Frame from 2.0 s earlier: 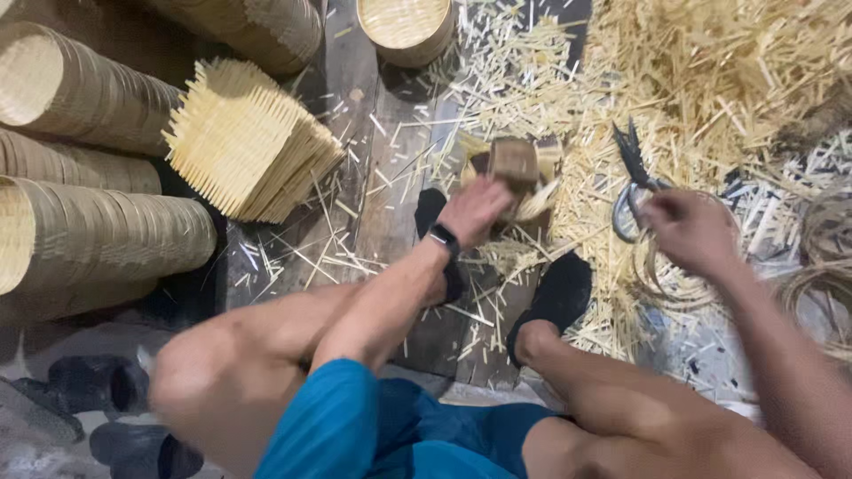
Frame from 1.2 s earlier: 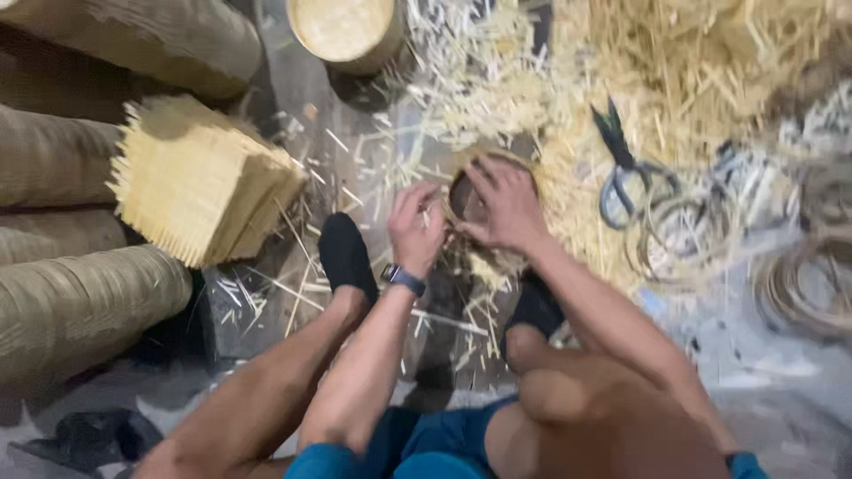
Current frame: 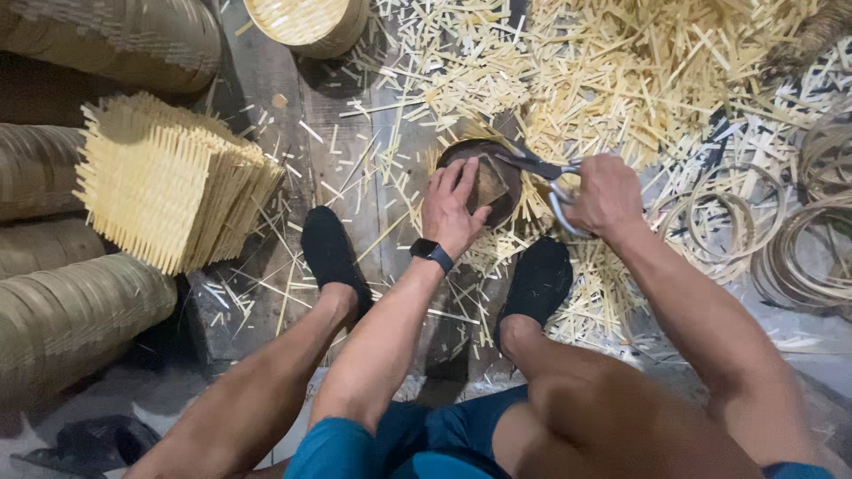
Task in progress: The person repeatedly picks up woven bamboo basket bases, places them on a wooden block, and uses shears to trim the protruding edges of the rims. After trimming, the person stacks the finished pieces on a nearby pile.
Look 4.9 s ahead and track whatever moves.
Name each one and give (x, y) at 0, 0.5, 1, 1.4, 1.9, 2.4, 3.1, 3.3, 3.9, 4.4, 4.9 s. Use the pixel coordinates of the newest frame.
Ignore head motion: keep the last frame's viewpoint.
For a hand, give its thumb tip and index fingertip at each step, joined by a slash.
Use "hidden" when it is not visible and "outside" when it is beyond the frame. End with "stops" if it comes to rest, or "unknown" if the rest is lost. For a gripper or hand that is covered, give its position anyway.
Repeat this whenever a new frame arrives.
large metal shears: (549, 172) (559, 170) (550, 172) (545, 172) (540, 172) (550, 169) (548, 167) (534, 168) (634, 139) (630, 132) (630, 132)
round wooden mold with block handle: (481, 182) (478, 181) (474, 188) (479, 188) (480, 192) (469, 183) (471, 185) (473, 183) (465, 192) (483, 205) (488, 212)
woven bamboo basket base: (481, 180) (478, 181) (474, 188) (477, 187) (477, 192) (469, 183) (471, 185) (473, 183) (465, 192) (483, 205) (488, 212)
left hand: (484, 214)/(474, 159) (477, 215)/(486, 165) (487, 216)/(464, 157) (501, 213)/(480, 161) (481, 223)/(474, 161) (489, 222)/(462, 161) (487, 223)/(471, 156) (485, 221)/(487, 162) (457, 153)/(453, 147) (480, 152)/(474, 150) (451, 214)/(450, 211)
right hand: (562, 196)/(594, 184) (571, 187)/(593, 177) (564, 190)/(592, 180) (560, 191)/(589, 174) (575, 192)/(588, 173) (561, 185)/(587, 182) (569, 179)/(589, 172) (559, 185)/(589, 173) (595, 183)/(615, 169) (520, 185)/(524, 188) (528, 217)/(530, 222)

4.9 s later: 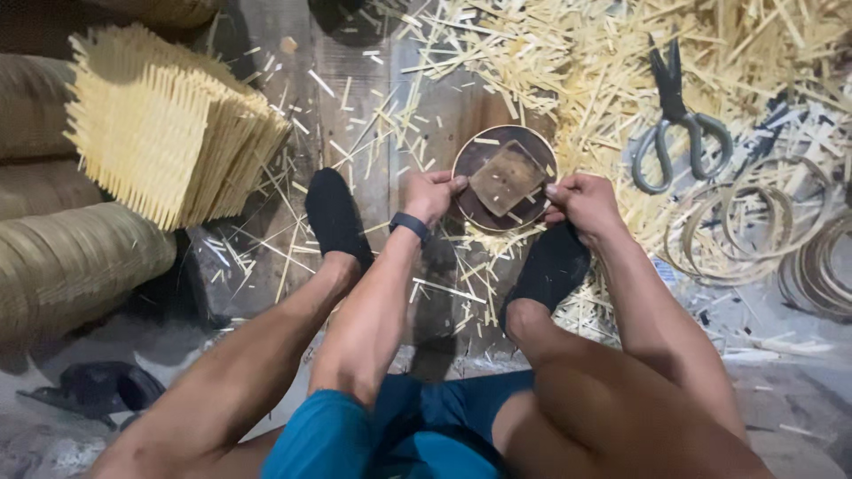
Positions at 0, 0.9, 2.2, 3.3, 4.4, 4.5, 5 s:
round wooden mold with block handle: (506, 178) (520, 159) (654, 140) (645, 134) (483, 131) (483, 131) hidden
woven bamboo basket base: (506, 178) (497, 150) (461, 138) outside outside stops
woven bamboo basket base: (140, 126) (140, 126) (140, 126) (140, 126) (98, 108) (76, 109) (480, 151)
left hand: (466, 177)/(465, 174) (473, 167)/(467, 150) (445, 119)/(426, 104) outside (153, 140)/(159, 145) (130, 137)/(134, 139) (476, 214)/(487, 188)
right hand: (549, 185)/(551, 192) (513, 189)/(557, 144) (622, 152)/(715, 115) (617, 148)/(703, 107) (545, 166)/(539, 175) (547, 167)/(541, 175) (531, 155)/(541, 141)

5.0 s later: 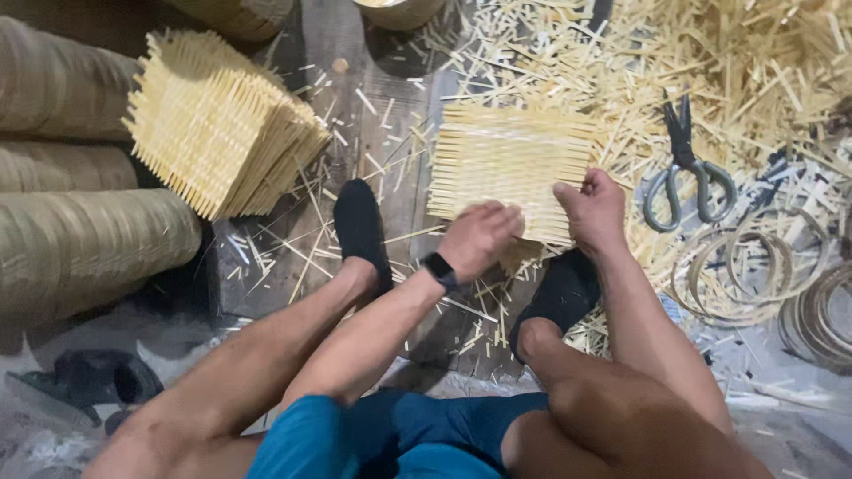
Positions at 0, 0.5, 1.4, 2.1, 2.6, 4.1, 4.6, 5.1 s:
thin bamboo rim hoop: hidden hidden hidden (584, 324) (470, 196) (516, 172) stops
left hand: (503, 231)/(516, 207) (458, 175)/(453, 164) (512, 122)/(508, 112) (555, 160)/(576, 228) (453, 141)/(488, 165) (460, 158)/(458, 145) (458, 161)/(451, 157) (462, 164)/(455, 161)
right hand: (556, 183)/(566, 172) (557, 189)/(565, 178) (697, 254)/(683, 243) (570, 253)/(582, 241) (578, 155)/(593, 134) (572, 171)/(579, 168) (563, 177)/(570, 172) (566, 179)/(574, 174)

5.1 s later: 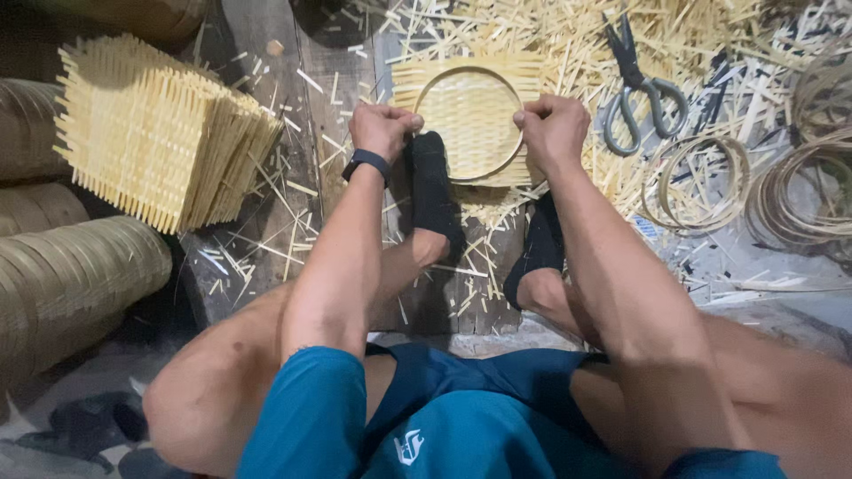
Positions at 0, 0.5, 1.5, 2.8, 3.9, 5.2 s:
large metal shears: (632, 77) (632, 77) (632, 77) (632, 77) (632, 77) (559, 117)
woven bamboo basket base: (469, 120) (469, 120) (488, 125) (474, 120) (483, 124) (496, 119)
left hand: (416, 119)/(409, 117) (421, 118)/(411, 115) (484, 68)/(482, 66) (438, 71)/(421, 63) (457, 169)/(467, 149) (499, 163)/(498, 90)
right hand: (521, 114)/(528, 108) (525, 120)/(533, 118) (471, 177)/(470, 195) (452, 40)/(466, 55) (637, 151)/(663, 129) (576, 130)/(601, 128)

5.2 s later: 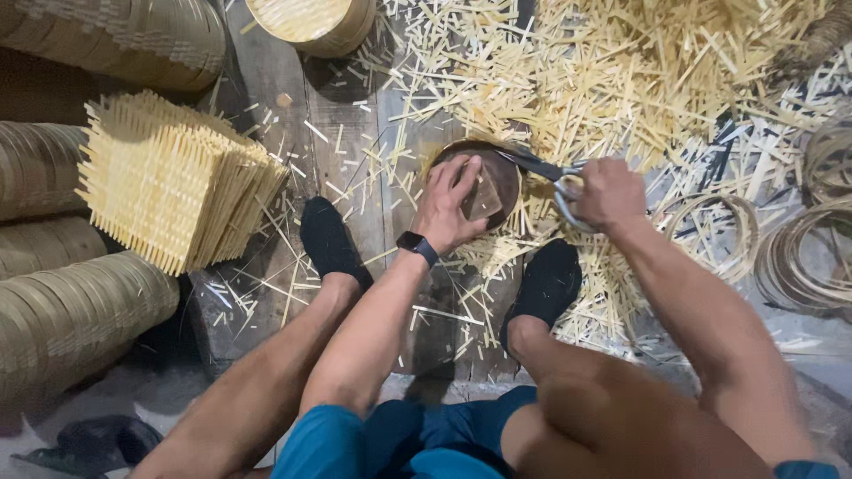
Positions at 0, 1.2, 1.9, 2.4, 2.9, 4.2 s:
large metal shears: (550, 172) (554, 161) (536, 161) (542, 156) (559, 161) (641, 128)
left hand: (482, 223)/(477, 157) (469, 217)/(484, 159) (488, 214)/(477, 155) (480, 224)/(479, 166) (466, 217)/(478, 161) (468, 141)/(466, 136)
right hand: (564, 187)/(591, 184) (568, 179)/(594, 178) (566, 179)/(590, 171) (569, 177)/(589, 173) (570, 175)/(599, 175) (621, 178)/(661, 152)

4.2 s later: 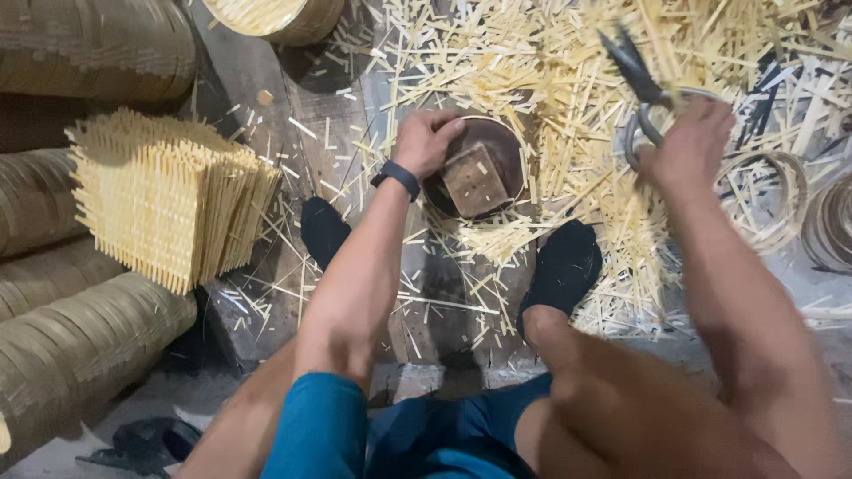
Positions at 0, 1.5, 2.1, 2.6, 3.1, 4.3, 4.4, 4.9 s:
large metal shears: (650, 93) (639, 76) stops
round wooden mold with block handle: (475, 169) (492, 174) (517, 182) (629, 126) (635, 128) (626, 114) (626, 113) (603, 121)
woven bamboo basket base: (475, 166) (492, 175) (491, 167) (472, 170) (431, 89) outside outside outside
left hand: (460, 124)/(459, 118) (463, 201)/(470, 210) (478, 191)/(470, 165) (427, 149)/(421, 151) (418, 165)/(435, 139) (266, 23)/(275, 2) (265, 26)/(275, 2) (359, 70)/(346, 44)
right hand: (635, 145)/(681, 109) (531, 197)/(534, 206) (509, 199)/(533, 171) (608, 146)/(671, 111) (610, 137)/(673, 102) (602, 131)/(668, 97) (602, 131)/(668, 97) (611, 119)/(636, 101)

